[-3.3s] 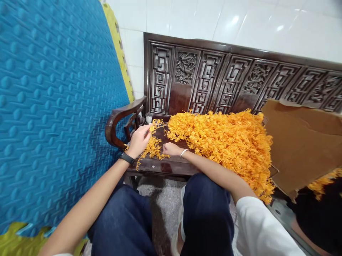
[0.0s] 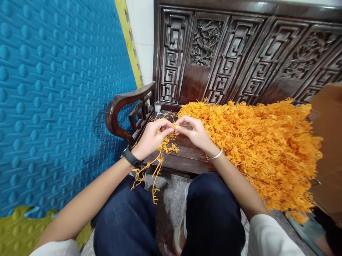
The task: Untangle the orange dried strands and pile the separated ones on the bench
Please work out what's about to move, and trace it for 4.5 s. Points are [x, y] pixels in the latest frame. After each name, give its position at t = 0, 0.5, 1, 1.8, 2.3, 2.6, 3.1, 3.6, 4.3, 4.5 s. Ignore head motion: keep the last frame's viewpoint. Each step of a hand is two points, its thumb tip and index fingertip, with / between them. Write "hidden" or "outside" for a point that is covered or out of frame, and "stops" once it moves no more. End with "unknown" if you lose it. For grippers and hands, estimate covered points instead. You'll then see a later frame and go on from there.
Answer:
orange branching dried strand: [161, 156] [159, 154] [160, 153] [157, 147] [155, 147] [160, 143] [170, 154] [168, 146] [166, 151] [166, 151]
left hand: [174, 129]/[175, 132] [175, 130]/[175, 133] [173, 128]/[176, 134] [162, 117]/[160, 114] [162, 117]/[160, 112] [166, 122]/[170, 121] [177, 137]/[183, 133] [175, 125]/[172, 121] [172, 124]/[173, 126] [172, 125]/[173, 127]
right hand: [174, 127]/[177, 129] [174, 129]/[177, 128] [176, 129]/[177, 127] [173, 132]/[177, 130] [172, 130]/[174, 127] [179, 112]/[179, 116] [173, 118]/[174, 120] [174, 123]/[176, 122] [174, 125]/[175, 123] [173, 126]/[176, 125]

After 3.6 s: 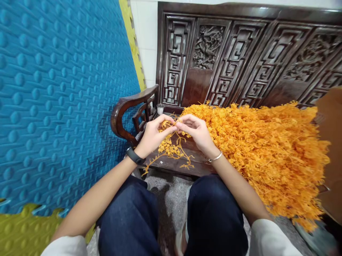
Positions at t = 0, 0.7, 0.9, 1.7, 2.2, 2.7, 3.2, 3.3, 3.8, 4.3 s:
orange branching dried strand: [171, 148] [169, 153] [169, 153] [163, 154] [156, 161] [166, 154] [163, 155] [165, 155] [163, 153] [157, 163]
left hand: [177, 127]/[175, 124] [174, 127]/[175, 128] [175, 127]/[176, 129] [165, 132]/[174, 134] [166, 128]/[173, 131] [167, 125]/[168, 127] [168, 125]/[167, 128] [169, 125]/[167, 128] [172, 132]/[174, 114] [173, 138]/[174, 132]
right hand: [177, 125]/[179, 124] [176, 127]/[177, 125] [176, 128]/[178, 128] [173, 126]/[179, 129] [191, 113]/[194, 118] [181, 125]/[181, 125] [177, 134]/[180, 133] [176, 135]/[178, 133] [176, 124]/[177, 130] [174, 132]/[176, 133]

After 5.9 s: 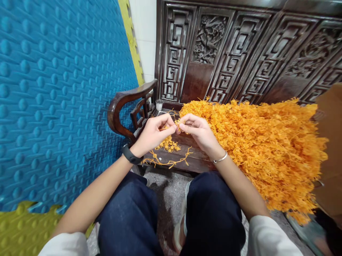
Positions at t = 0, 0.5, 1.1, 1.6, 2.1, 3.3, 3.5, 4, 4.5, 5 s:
orange branching dried strand: [158, 158] [150, 157] [149, 154] [155, 148] [159, 146] [166, 148] [167, 141] [175, 141] [172, 152] [166, 138]
left hand: [179, 127]/[173, 132] [163, 112]/[162, 116] [158, 119]/[160, 121] [168, 120]/[168, 117] [171, 122]/[172, 118] [174, 125]/[173, 124] [173, 125]/[173, 125] [169, 119]/[168, 119] [167, 115]/[163, 114] [172, 123]/[170, 119]
right hand: [178, 126]/[181, 127] [199, 107]/[199, 107] [177, 125]/[181, 123] [178, 121]/[178, 121] [173, 123]/[169, 123] [176, 122]/[174, 126] [174, 128]/[174, 127] [174, 133]/[175, 116] [176, 132]/[180, 111] [184, 118]/[181, 116]

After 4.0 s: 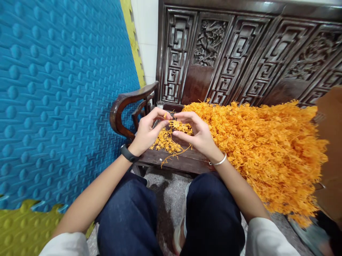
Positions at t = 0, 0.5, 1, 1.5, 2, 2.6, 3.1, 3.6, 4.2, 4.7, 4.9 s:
orange branching dried strand: [175, 142] [173, 152] [166, 139] [171, 144] [168, 152] [164, 149] [166, 151] [161, 147] [159, 148] [160, 148] [162, 148]
left hand: [170, 121]/[169, 120] [167, 117]/[164, 116] [173, 124]/[170, 121] [176, 127]/[176, 123] [179, 130]/[177, 136] [177, 126]/[177, 130] [177, 129]/[175, 135] [172, 123]/[171, 129] [171, 124]/[171, 128] [171, 124]/[171, 126] [169, 121]/[167, 122]
right hand: [174, 134]/[175, 117] [177, 133]/[180, 112] [184, 120]/[181, 117] [179, 127]/[181, 123] [182, 123]/[183, 125] [182, 122]/[184, 123] [186, 121]/[188, 123] [192, 117]/[191, 114] [182, 125]/[185, 121] [178, 129]/[178, 125] [177, 126]/[177, 122]

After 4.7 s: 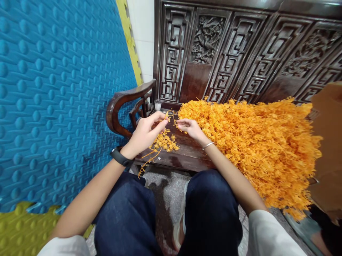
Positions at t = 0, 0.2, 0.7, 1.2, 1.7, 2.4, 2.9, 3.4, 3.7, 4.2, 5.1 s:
orange branching dried strand: [158, 146] [160, 146] [163, 147] [168, 133] [172, 132] [147, 152] [144, 145] [144, 132] [144, 137] [146, 133] [146, 133]
left hand: [169, 122]/[168, 124] [167, 119]/[165, 121] [165, 114]/[163, 117] [165, 109]/[165, 124] [177, 135]/[177, 119] [178, 131]/[172, 137] [176, 130]/[173, 133] [174, 121]/[172, 125] [170, 116]/[170, 124] [155, 108]/[169, 113] [155, 108]/[166, 109]
right hand: [176, 127]/[177, 123] [176, 125]/[175, 120] [168, 134]/[165, 129] [177, 119]/[175, 119] [177, 122]/[180, 116] [176, 126]/[178, 120] [173, 131]/[175, 127] [190, 112]/[193, 114] [192, 112]/[193, 112] [185, 118]/[185, 117] [184, 121]/[183, 119]

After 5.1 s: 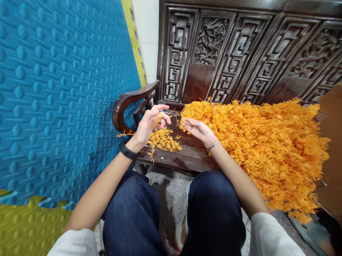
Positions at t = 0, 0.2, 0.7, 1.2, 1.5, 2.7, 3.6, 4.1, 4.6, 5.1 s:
orange branching dried strand: [151, 133] [151, 133] [159, 134] [157, 133] [164, 133] [187, 94] [160, 110] [156, 113] [159, 109] [162, 110]
left hand: [160, 109]/[170, 110] [160, 108]/[170, 109] [134, 94]/[161, 99] [150, 102]/[167, 103] [168, 114]/[174, 101] [165, 107]/[172, 111] [162, 109]/[162, 113] [151, 109]/[152, 109] [158, 106]/[158, 108] [160, 103]/[159, 105]
right hand: [187, 121]/[186, 120] [187, 121]/[184, 119] [185, 124]/[180, 122] [170, 134]/[167, 125] [171, 125]/[170, 129] [196, 113]/[194, 113] [193, 116]/[191, 113] [204, 113]/[203, 109] [212, 115]/[209, 110] [221, 117]/[218, 114]

